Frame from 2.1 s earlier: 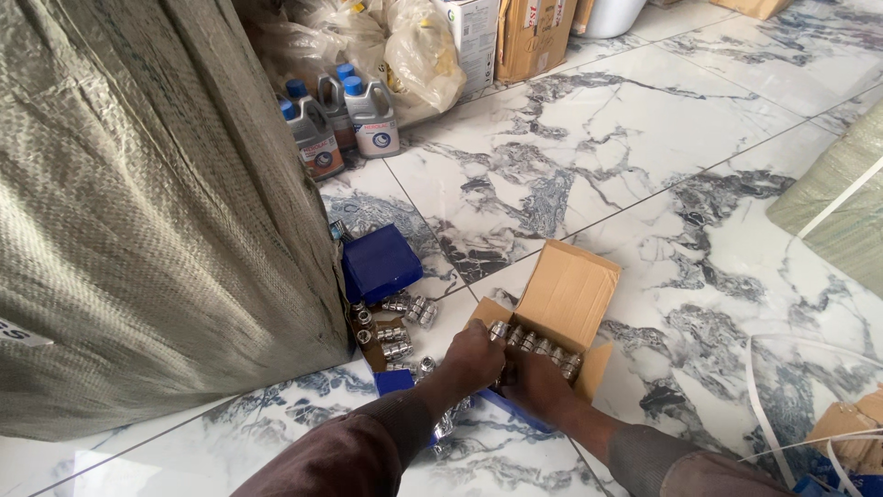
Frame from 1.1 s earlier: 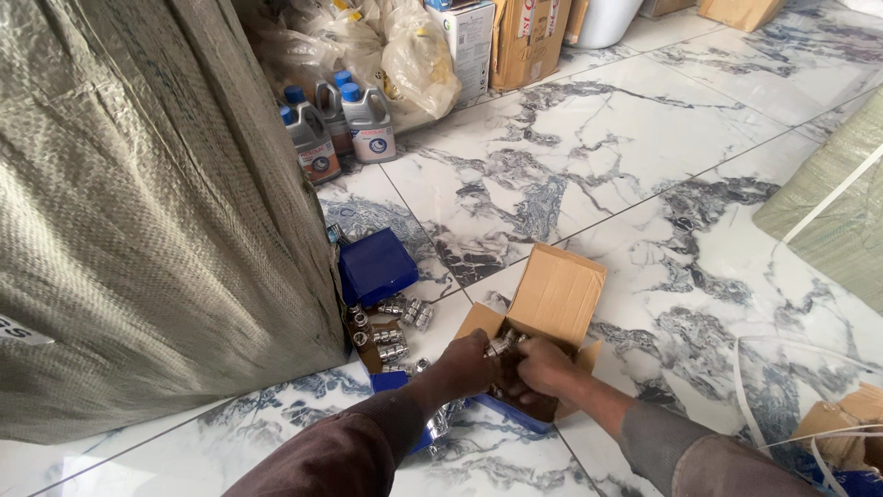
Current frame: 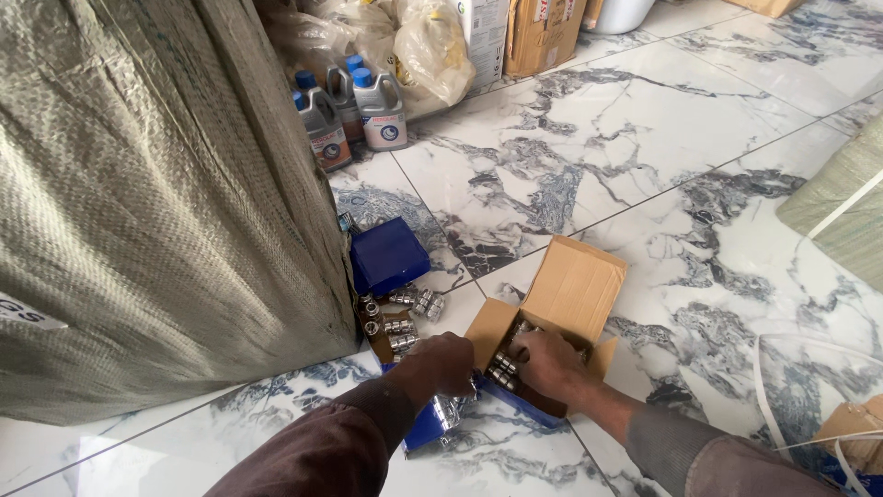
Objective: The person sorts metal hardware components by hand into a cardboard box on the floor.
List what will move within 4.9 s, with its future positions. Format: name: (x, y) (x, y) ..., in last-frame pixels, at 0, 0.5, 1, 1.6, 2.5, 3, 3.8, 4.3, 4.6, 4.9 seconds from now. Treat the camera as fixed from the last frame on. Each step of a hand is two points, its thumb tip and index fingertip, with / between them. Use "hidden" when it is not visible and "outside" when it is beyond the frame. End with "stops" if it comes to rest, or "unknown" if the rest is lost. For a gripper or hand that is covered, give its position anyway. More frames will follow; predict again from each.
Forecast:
left hand: (474, 389)/(459, 377) (468, 411)/(463, 387) (505, 374)/(502, 368) (446, 412)/(452, 410) (516, 400)/(494, 385) (469, 438)/(469, 429) (457, 473)/(466, 432) (538, 368)/(521, 377) (513, 377)/(508, 391) (459, 375)/(454, 368)
right hand: (520, 365)/(509, 359) (498, 380)/(505, 376) (499, 393)/(497, 383) (526, 363)/(520, 349) (519, 356)/(517, 362) (526, 394)/(527, 382) (548, 405)/(543, 404) (512, 354)/(513, 368) (522, 361)/(529, 373) (543, 383)/(530, 377)

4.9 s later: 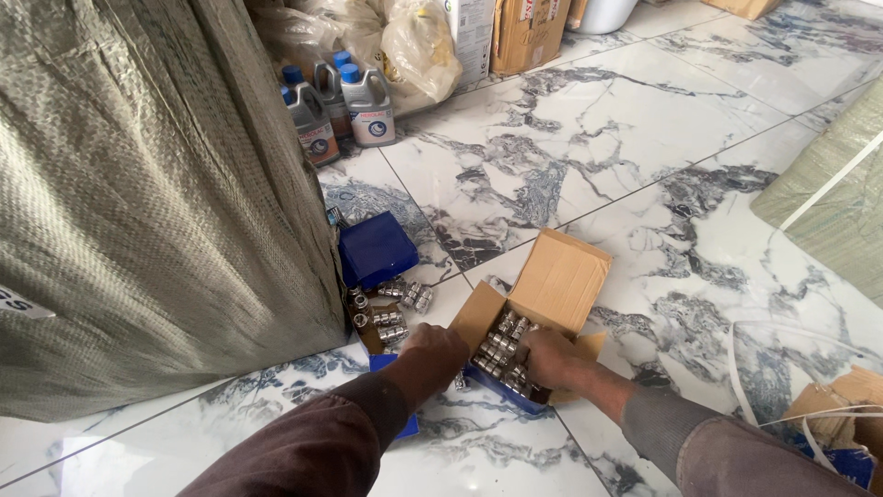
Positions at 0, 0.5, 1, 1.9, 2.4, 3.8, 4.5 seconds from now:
left hand: (446, 360)/(441, 353) (441, 370)/(441, 371) (458, 400)/(449, 386) (446, 360)/(448, 364) (437, 364)/(431, 375) (455, 377)/(453, 381) (478, 416)/(489, 412)
right hand: (527, 366)/(515, 362) (525, 378)/(527, 375) (509, 358)/(516, 351) (531, 356)/(524, 352) (521, 343)/(513, 351) (542, 393)/(527, 388) (523, 350)/(520, 354)

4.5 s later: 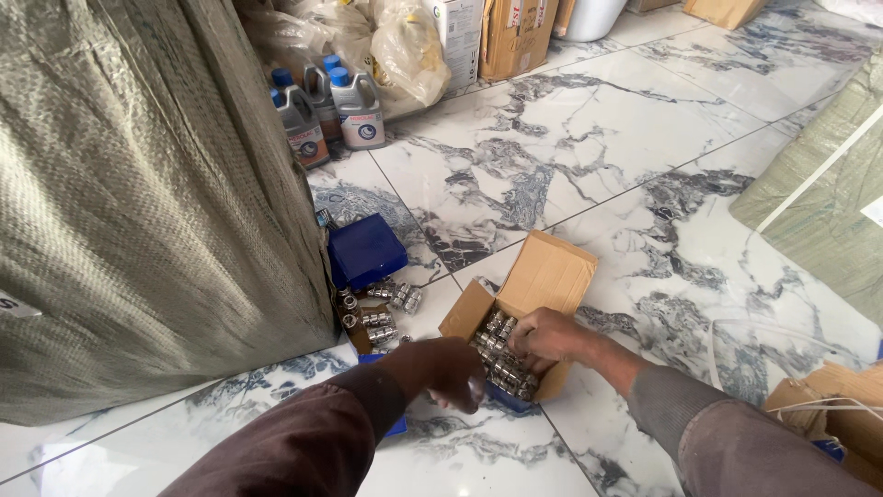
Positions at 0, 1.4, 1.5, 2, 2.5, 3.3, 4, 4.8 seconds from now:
left hand: (468, 411)/(479, 407) (478, 334)/(482, 319) (477, 328)/(477, 311) (471, 330)/(468, 318) (467, 326)/(467, 320) (431, 376)/(428, 368) (423, 373)/(433, 362) (414, 344)/(416, 341)
right hand: (511, 346)/(509, 350) (520, 315)/(528, 309) (516, 324)/(522, 320) (494, 329)/(500, 317) (506, 318)/(493, 304) (506, 335)/(489, 328) (447, 350)/(455, 347) (426, 387)/(424, 367)

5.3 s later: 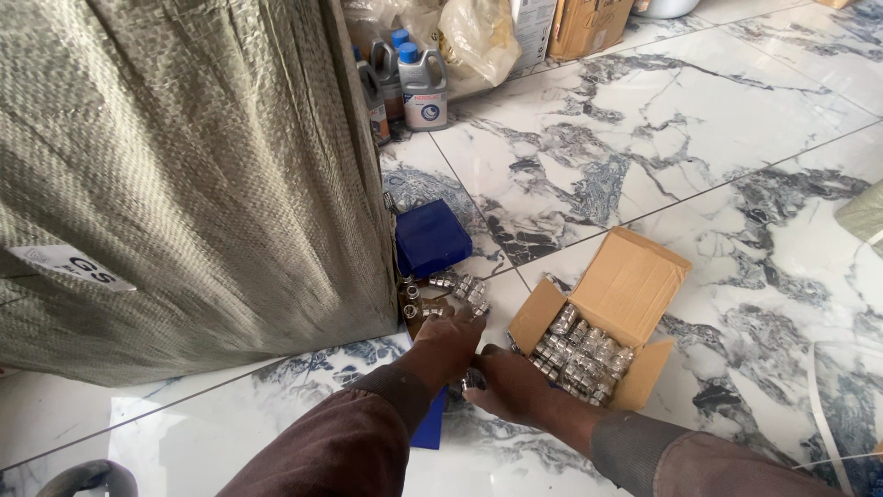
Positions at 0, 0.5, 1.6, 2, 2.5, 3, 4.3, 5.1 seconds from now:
left hand: (464, 355)/(479, 326) (478, 366)/(490, 326) (517, 375)/(507, 371) (543, 359)/(539, 352) (552, 332)/(548, 319) (564, 327)/(552, 311) (520, 298)/(517, 284) (468, 305)/(460, 282)
right hand: (470, 393)/(467, 370) (477, 403)/(477, 379) (520, 394)/(517, 382) (542, 365)/(540, 351) (585, 327)/(587, 323) (580, 305)/(587, 311) (550, 317)/(560, 311) (487, 306)/(477, 278)

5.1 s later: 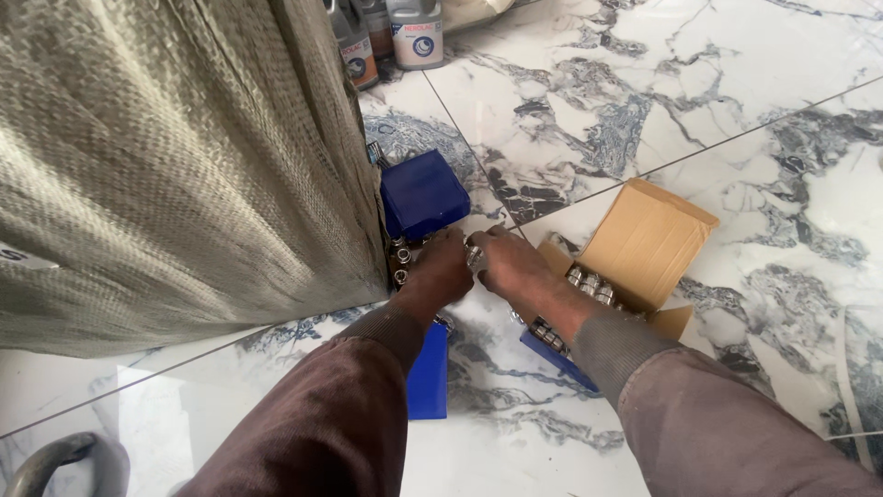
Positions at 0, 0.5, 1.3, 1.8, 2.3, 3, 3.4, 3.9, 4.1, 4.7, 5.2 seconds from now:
large chrome socket: (475, 257) (481, 252) (495, 241) (584, 271) hidden hidden hidden hidden hidden hidden hidden
chrome socket: hidden hidden (474, 219) (561, 262) (603, 292) hidden hidden hidden hidden hidden hidden
left hand: (463, 271)/(455, 246) (467, 277)/(471, 252) (479, 232)/(484, 213) (569, 274)/(564, 262) (606, 298)/(599, 285) (620, 341)/(615, 309) (601, 341)/(600, 305) (601, 321)/(606, 301) (599, 325)/(603, 312) (594, 317)/(593, 304) (542, 292)/(545, 275)
right hand: (484, 274)/(473, 242) (489, 277)/(483, 279) (497, 252)/(496, 243) (567, 290)/(574, 282) (621, 304)/(626, 310) (630, 298)/(636, 309) (631, 296)/(630, 311) (637, 289)/(633, 299) (630, 292)/(627, 306) (620, 304)/(624, 315) (557, 303)/(562, 287)

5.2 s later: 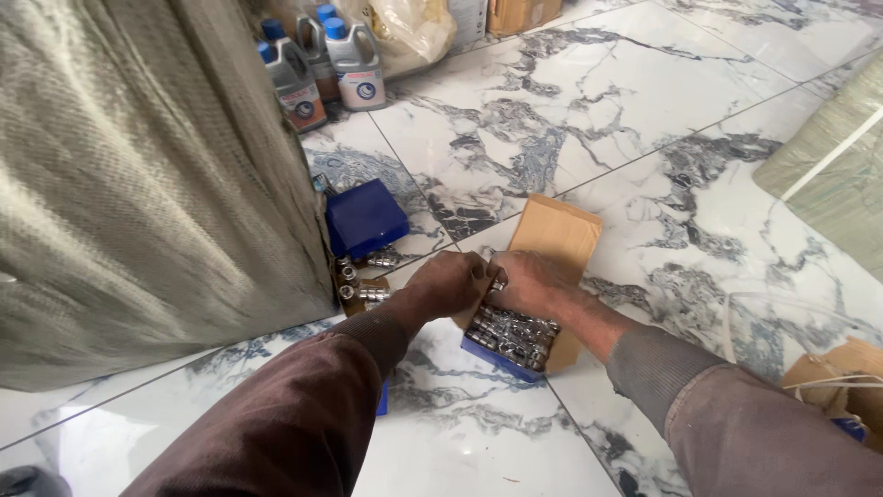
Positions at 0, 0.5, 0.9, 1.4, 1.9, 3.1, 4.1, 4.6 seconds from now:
ribbed chrome socket: (373, 294) hidden hidden hidden hidden (436, 296) (495, 291) hidden
ribbed chrome socket: hidden hidden hidden hidden (417, 307) (452, 284) (513, 285) (506, 297)
left hand: (478, 290)/(481, 275) (428, 304)/(430, 288) (418, 312)/(420, 294) (400, 303)/(396, 289) (400, 309)/(400, 296) (443, 310)/(420, 287) (515, 322)/(497, 297) (510, 312)/(489, 292)
right hand: (489, 296)/(495, 284) (443, 315)/(441, 302) (454, 321)/(456, 301) (440, 315)/(443, 293) (418, 320)/(429, 302) (442, 296)/(453, 286) (510, 309)/(508, 294) (507, 316)/(509, 295)

